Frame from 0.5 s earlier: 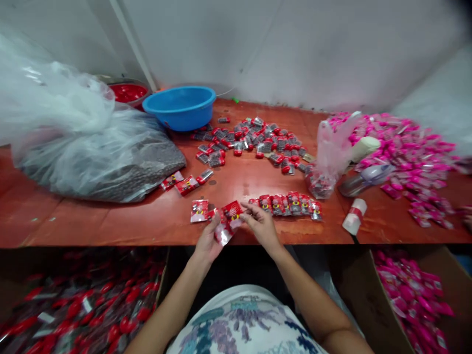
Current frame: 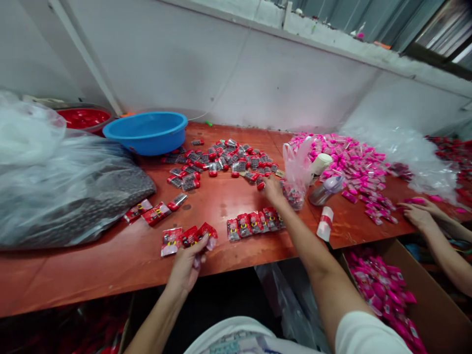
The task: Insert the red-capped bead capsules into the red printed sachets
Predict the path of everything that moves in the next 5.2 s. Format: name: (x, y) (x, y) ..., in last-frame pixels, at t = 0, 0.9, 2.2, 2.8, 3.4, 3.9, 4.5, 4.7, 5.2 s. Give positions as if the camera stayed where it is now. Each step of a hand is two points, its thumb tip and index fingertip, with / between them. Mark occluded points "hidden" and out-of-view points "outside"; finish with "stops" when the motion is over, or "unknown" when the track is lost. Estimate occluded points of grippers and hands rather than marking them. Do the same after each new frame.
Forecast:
bunch of red printed sachets: (193, 238) (190, 252) (182, 249) (182, 248) (182, 249) (182, 249) (184, 251) (186, 250) (188, 250)
red printed sachet: (207, 235) (198, 240) (196, 245) (196, 246) (200, 242) (196, 242) (197, 247) (198, 248) (203, 242)
red-capped bead capsule: (263, 185) (223, 224) (218, 249) (218, 250) (223, 250) (220, 250) (220, 252) (220, 255) (223, 254)
left hand: (210, 237)/(206, 238) (191, 237)/(190, 239) (205, 246)/(199, 246) (205, 246)/(197, 247) (207, 247)/(201, 252) (208, 248)/(201, 248) (211, 255)/(199, 232) (211, 250)/(201, 239) (216, 253)/(205, 252)
right hand: (262, 184)/(257, 182) (224, 225)/(219, 216) (214, 254)/(211, 244) (215, 257)/(211, 244) (215, 257)/(219, 246) (216, 256)/(217, 235) (214, 263)/(217, 246) (215, 264)/(219, 251) (217, 262)/(223, 249)

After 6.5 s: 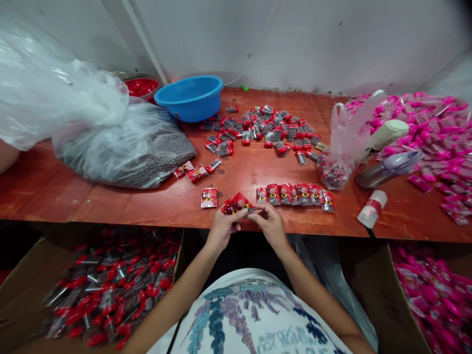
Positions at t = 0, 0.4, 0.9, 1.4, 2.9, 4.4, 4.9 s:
bunch of red printed sachets: (229, 207) (234, 211) (219, 203) (197, 202) (212, 200) (230, 210) (222, 204)
red printed sachet: (243, 205) (257, 193) (253, 196) (248, 199) (248, 199) hidden hidden
red printed sachet: hidden hidden hidden hidden (227, 196) (255, 195) (251, 195)
red-capped bead capsule: (213, 165) (213, 165) (213, 165) (211, 170) (240, 212) hidden hidden
left hand: (247, 210)/(243, 209) (237, 202)/(240, 199) (226, 196)/(223, 195) (201, 190)/(202, 193) (228, 193)/(222, 195) (237, 200)/(237, 195) (226, 193)/(224, 187)
right hand: (251, 213)/(253, 207) (254, 205)/(254, 193) (232, 199)/(224, 184) (217, 171)/(213, 169) (240, 217)/(232, 206) (262, 202)/(263, 196) (230, 198)/(225, 186)

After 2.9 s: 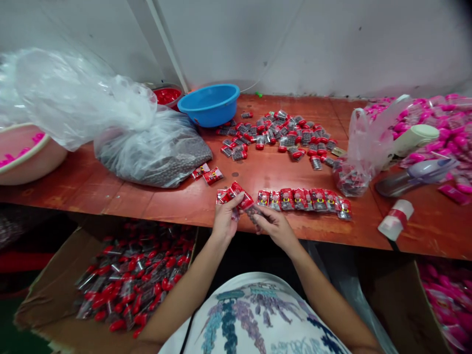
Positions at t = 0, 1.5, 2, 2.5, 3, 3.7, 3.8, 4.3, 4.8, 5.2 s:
bunch of red printed sachets: (229, 200) (244, 211) (237, 204) (217, 198) (219, 204) (225, 209) (229, 211) (229, 202) stops
red printed sachet: (242, 197) (268, 197) (265, 196) stops
red-capped bead capsule: hidden hidden hidden (234, 154) (236, 183) (244, 206) (247, 206) (253, 209) stops
left hand: (244, 194)/(238, 196) (251, 201)/(251, 196) (242, 194)/(239, 188) (218, 185)/(216, 184) (219, 191)/(220, 193) (226, 193)/(227, 195) (230, 194)/(229, 196) (237, 197)/(233, 194) (247, 203)/(240, 198) (249, 208)/(240, 189)
right hand: (255, 217)/(248, 207) (276, 204)/(277, 199) (245, 199)/(240, 187) (232, 161)/(234, 154) (234, 189)/(233, 190) (241, 211)/(241, 194) (242, 211)/(243, 194) (246, 213)/(247, 203) (250, 212)/(252, 203) (253, 215)/(255, 203)

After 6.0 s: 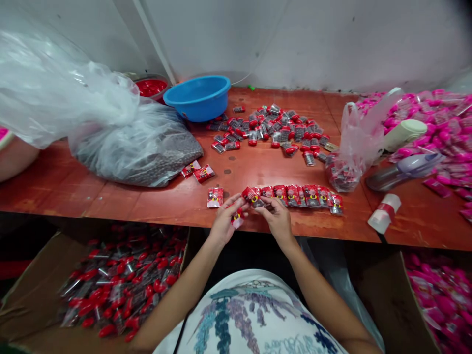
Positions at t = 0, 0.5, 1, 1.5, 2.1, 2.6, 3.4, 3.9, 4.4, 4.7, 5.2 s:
red printed sachet: hidden (231, 195) (208, 190) (211, 190) (234, 193) (235, 194) (238, 193) (253, 195) (260, 205) (264, 209) (249, 195)
red-capped bead capsule: (232, 146) (232, 146) (228, 147) (237, 175) (252, 203) (257, 206) (258, 206) (270, 208) (272, 212) (272, 215) hidden
left hand: (243, 202)/(242, 196) (235, 194)/(232, 187) (209, 180)/(208, 184) (212, 185)/(212, 186) (235, 191)/(231, 190) (248, 200)/(240, 194) (254, 202)/(241, 185) (266, 206)/(257, 189) (272, 212)/(262, 195) (273, 212)/(263, 195) (265, 202)/(252, 185)
right hand: (258, 207)/(260, 198) (241, 199)/(237, 189) (223, 147)/(229, 144) (232, 180)/(229, 165) (247, 208)/(245, 193) (251, 211)/(252, 201) (255, 211)/(260, 201) (262, 214)/(270, 203) (269, 221)/(272, 204) (271, 225)/(274, 206) (311, 207)/(320, 193)

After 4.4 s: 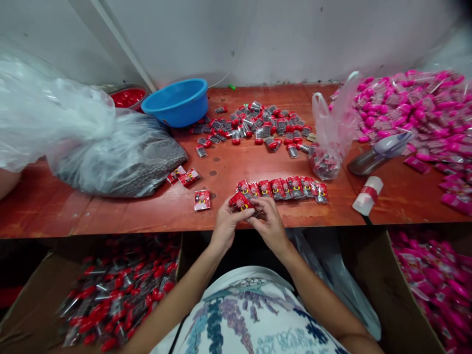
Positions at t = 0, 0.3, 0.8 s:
red printed sachet: (240, 204) (245, 208) (231, 195)
left hand: (251, 210)/(242, 193) (252, 209)/(244, 193) (247, 200)/(235, 185)
right hand: (250, 218)/(250, 202) (252, 222)/(253, 203) (291, 200)/(300, 185)

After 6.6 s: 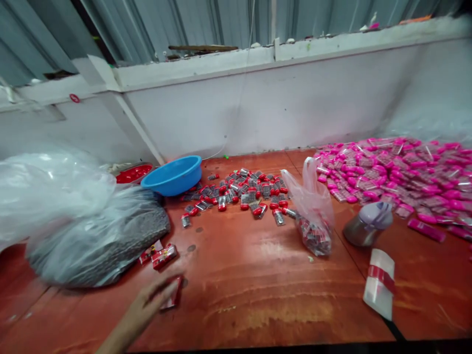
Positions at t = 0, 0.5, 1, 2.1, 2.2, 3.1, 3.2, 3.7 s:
pile of red-capped bead capsules: (240, 192) (240, 192) (238, 197) (250, 221) (248, 225) (250, 229) stops
flat stack of red printed sachets: (172, 293) (172, 293) (172, 293) (172, 293) (172, 293) (178, 300) stops
left hand: (176, 285)/(184, 274) (189, 197)/(183, 194) (215, 193)/(211, 191) (221, 269)/(219, 250) (201, 279)/(202, 261) (157, 319)/(160, 293) (157, 318)/(159, 292) (156, 315)/(157, 292)

